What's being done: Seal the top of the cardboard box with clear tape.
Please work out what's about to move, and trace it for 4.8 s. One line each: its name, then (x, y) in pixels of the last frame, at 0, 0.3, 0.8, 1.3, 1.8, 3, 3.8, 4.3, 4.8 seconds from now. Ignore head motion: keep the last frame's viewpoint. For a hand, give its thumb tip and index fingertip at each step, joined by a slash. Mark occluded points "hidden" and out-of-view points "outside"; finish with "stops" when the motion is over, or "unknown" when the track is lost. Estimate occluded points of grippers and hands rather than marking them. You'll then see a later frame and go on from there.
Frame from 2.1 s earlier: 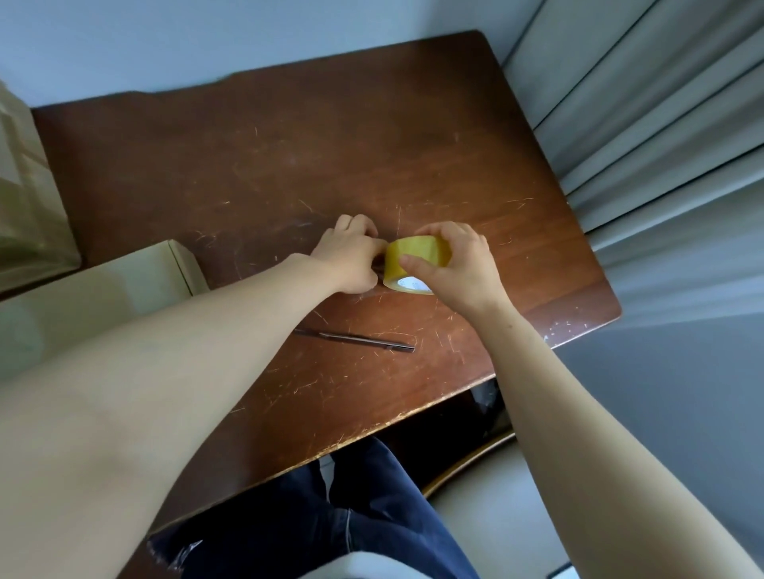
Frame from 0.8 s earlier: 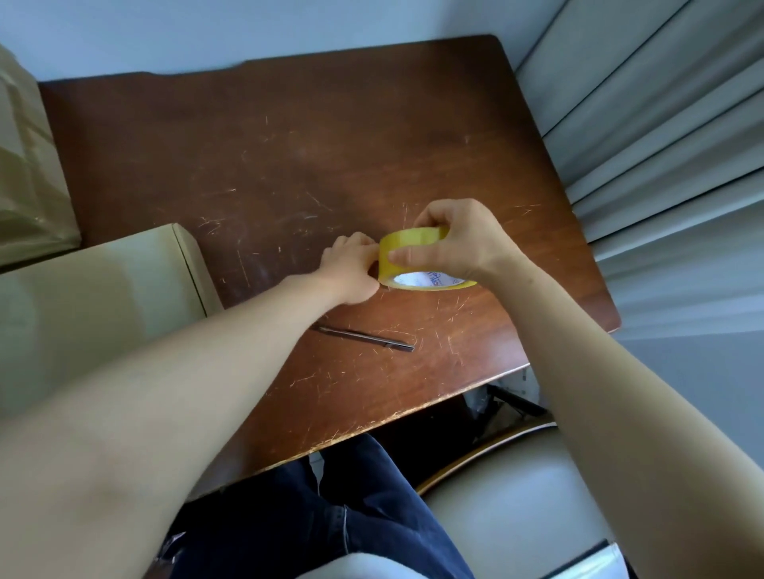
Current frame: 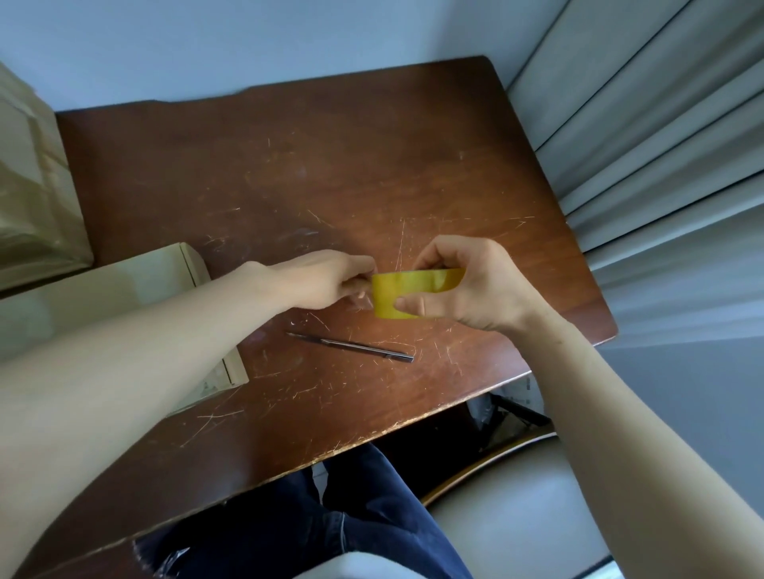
yellow tape roll: (417, 294) (431, 271) (419, 283) (422, 272) (447, 279) (446, 289) (451, 276) stops
slim metal utility knife: (352, 346) (352, 346) (352, 346) (352, 346) (352, 346) (352, 346) (352, 346) (354, 357) (337, 322)
left hand: (365, 280)/(368, 290) (345, 295)/(364, 281) (327, 313)/(344, 284) (332, 302)/(331, 275) (301, 291)/(295, 271) (284, 299)/(280, 278) (236, 286)/(246, 270) (238, 287)/(244, 269) (242, 295)/(243, 271)
right hand: (394, 307)/(416, 285) (410, 276)/(431, 257) (393, 256)/(416, 265) (393, 248)/(420, 258) (403, 256)/(437, 262) (440, 233)/(473, 268) (393, 314)/(382, 298) (358, 360)/(355, 332) (344, 321)/(339, 349)

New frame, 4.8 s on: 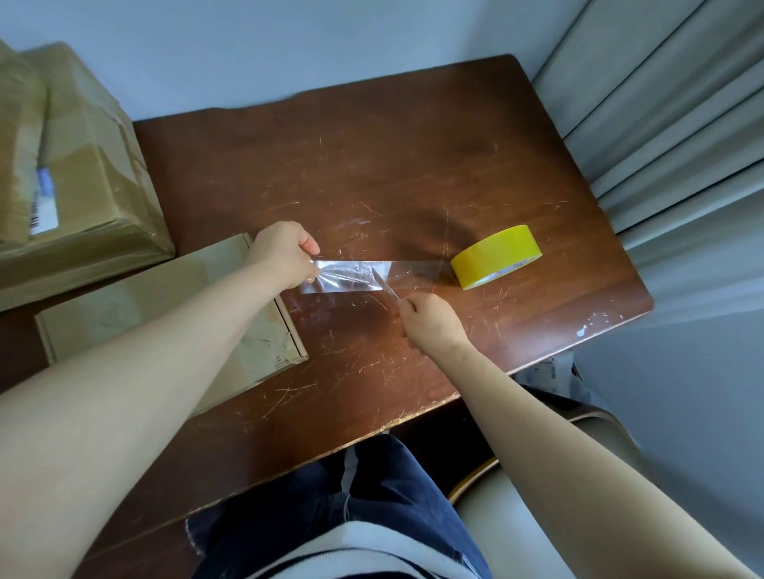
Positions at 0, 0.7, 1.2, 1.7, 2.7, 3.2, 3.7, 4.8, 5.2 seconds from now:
slim metal utility knife: (399, 300) (407, 287) (396, 289) (378, 336) hidden hidden hidden hidden hidden
cut strip of clear tape: hidden hidden hidden (296, 257) (143, 367) (111, 309) (117, 314) (117, 304) (99, 312)
left hand: (313, 277)/(315, 255) (318, 281)/(315, 256) (328, 278)/(325, 256) (275, 258)/(268, 231) (94, 395)/(71, 350) (73, 332)/(40, 298) (83, 337)/(44, 304) (87, 323)/(44, 305) (83, 324)/(53, 312)
right hand: (404, 299)/(402, 325) (407, 276)/(406, 289) (399, 288)/(394, 292) (372, 333)/(372, 326) (168, 348)/(167, 331) (139, 283)/(124, 277) (135, 281)/(121, 259) (140, 291)/(131, 266) (88, 343)/(82, 298)

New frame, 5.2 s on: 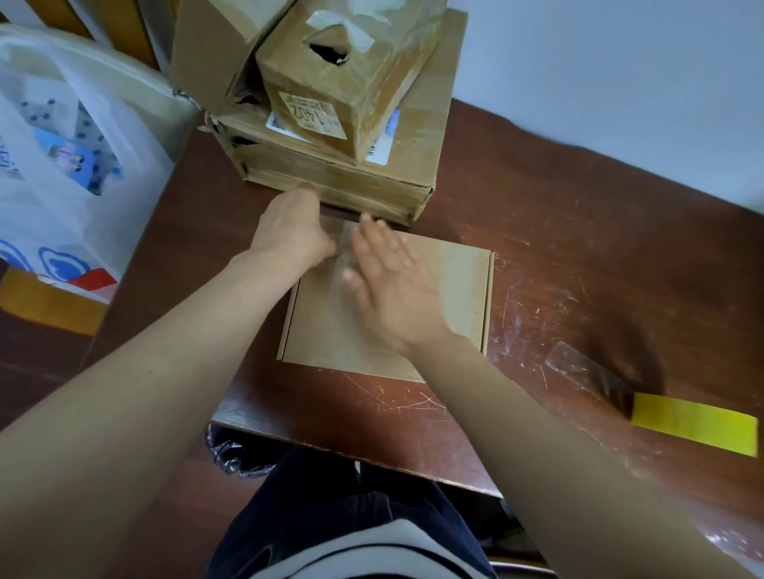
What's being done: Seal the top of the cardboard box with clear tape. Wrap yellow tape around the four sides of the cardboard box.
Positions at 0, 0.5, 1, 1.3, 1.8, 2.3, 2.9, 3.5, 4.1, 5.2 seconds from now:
yellow tape roll: (695, 424) (695, 424) (695, 424) (695, 424) (695, 424) (695, 424) (695, 424) (695, 424) (687, 430) (699, 450)
left hand: (336, 245)/(320, 220) (335, 245)/(316, 212) (306, 231)/(315, 193) (352, 311)/(349, 241) (328, 300)/(330, 240) (337, 296)/(337, 239) (361, 292)/(365, 241) (531, 366)/(499, 374) (612, 377)/(619, 354) (638, 394)/(625, 393)
right hand: (346, 270)/(355, 227) (349, 282)/(358, 232) (358, 282)/(364, 231) (370, 285)/(373, 234) (384, 285)/(383, 239) (381, 280)/(388, 238) (387, 292)/(384, 248) (690, 366)/(694, 348) (648, 406)/(655, 406) (664, 407)/(658, 423)

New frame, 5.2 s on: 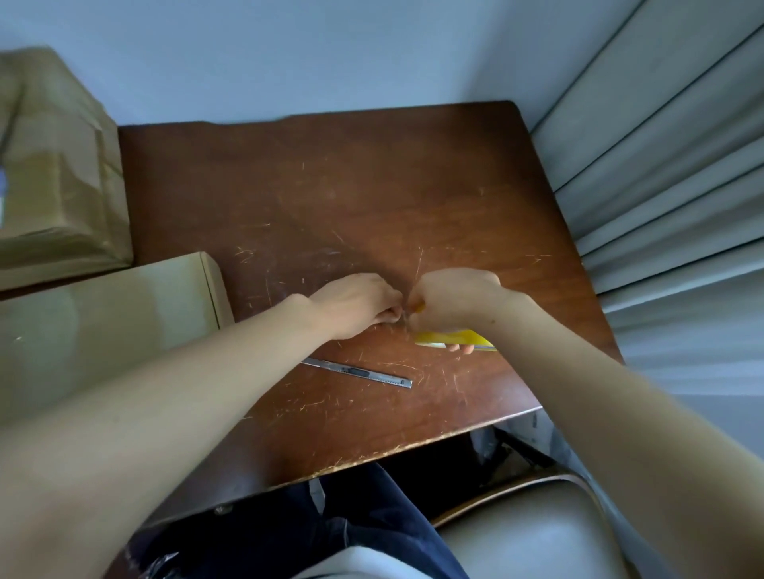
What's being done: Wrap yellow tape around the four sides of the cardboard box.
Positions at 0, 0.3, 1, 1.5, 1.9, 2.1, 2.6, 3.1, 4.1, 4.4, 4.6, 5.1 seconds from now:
yellow tape roll: (455, 332) (445, 330) (365, 314) (323, 300) (275, 314) (164, 361) outside outside (63, 428) (67, 417) (83, 404) (85, 402)
flat cardboard box: (105, 346) (105, 346) (105, 346) (108, 356) (77, 399) (27, 419) (35, 412) stops
left hand: (397, 310)/(396, 314) (378, 312)/(386, 312) (261, 360)/(297, 285) (213, 313)/(148, 250) (187, 427)/(152, 317) (107, 495)/(94, 384) outside outside outside outside outside outside
right hand: (404, 312)/(417, 327) (377, 311)/(390, 313) (290, 285)/(302, 288) (260, 271)/(266, 274) (215, 285)/(226, 292) (115, 338)/(114, 347) outside outside (60, 411)/(38, 437) (59, 422)/(37, 445) (48, 435)/(61, 436) (51, 444)/(60, 434)

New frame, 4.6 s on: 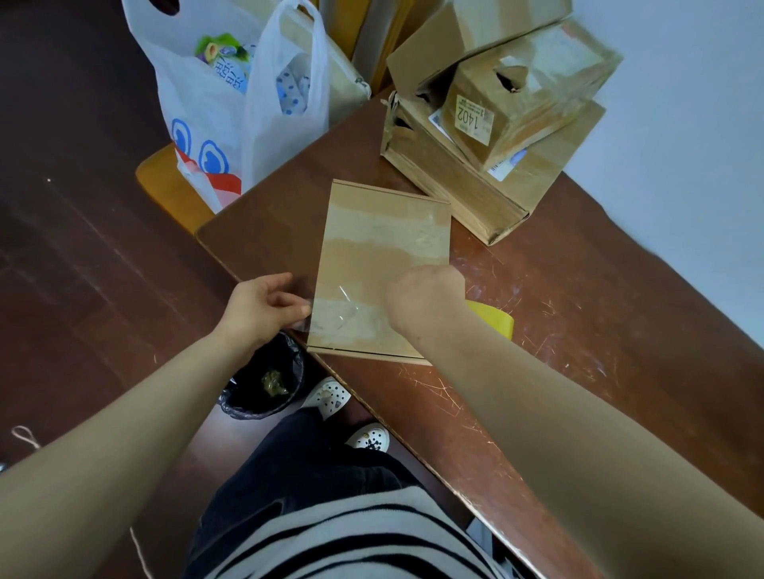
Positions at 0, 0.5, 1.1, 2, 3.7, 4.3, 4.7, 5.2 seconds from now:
yellow tape roll: (469, 325) (464, 322) (467, 328) (505, 342) (422, 316) (457, 333) (445, 326) (453, 326)
flat cardboard box: (381, 271) (381, 271) (381, 271) (381, 271) (366, 261) (367, 258) (367, 254) (335, 255)
left hand: (305, 311)/(283, 276) (294, 304)/(293, 274) (397, 356)/(358, 272) (400, 362)/(356, 281) (378, 279)/(372, 246) (345, 251)/(370, 253) (336, 288)/(368, 304) (425, 288)/(400, 286)
right hand: (411, 307)/(404, 310) (404, 312)/(398, 305) (416, 313)/(429, 311) (456, 322)/(484, 317) (329, 307)/(385, 322) (397, 318)/(453, 337) (393, 313)/(434, 333) (420, 311)/(448, 330)

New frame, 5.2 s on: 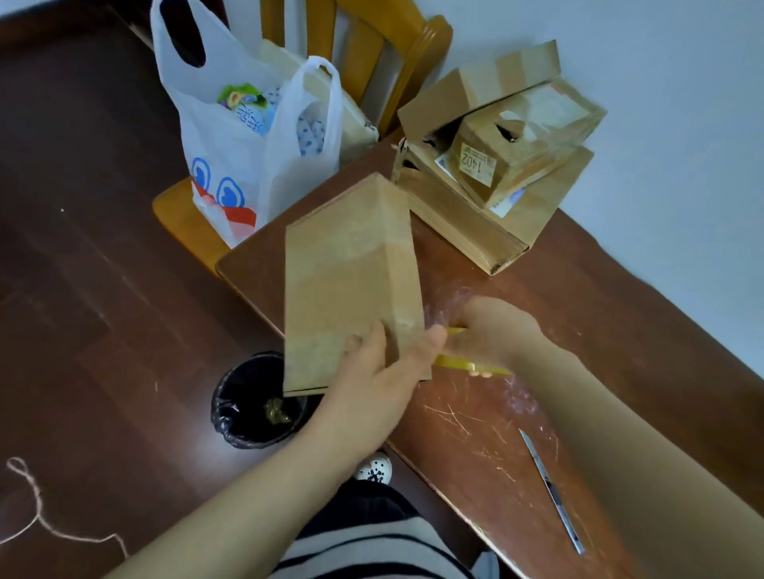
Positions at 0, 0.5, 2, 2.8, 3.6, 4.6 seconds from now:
yellow tape roll: (463, 352) (444, 372) (361, 313) (510, 358) (500, 366) (506, 372)
flat cardboard box: (355, 286) (354, 291) (399, 297) stops
left hand: (445, 318)/(415, 315) (398, 423)/(364, 329) (335, 357)/(336, 282) (354, 354)/(367, 296) (456, 402)/(430, 327) (424, 388)/(370, 307)
right hand: (432, 338)/(459, 356) (403, 351)/(444, 370) (344, 285)/(375, 309) (446, 332)/(501, 348) (438, 339)/(481, 345) (455, 355)/(470, 350)

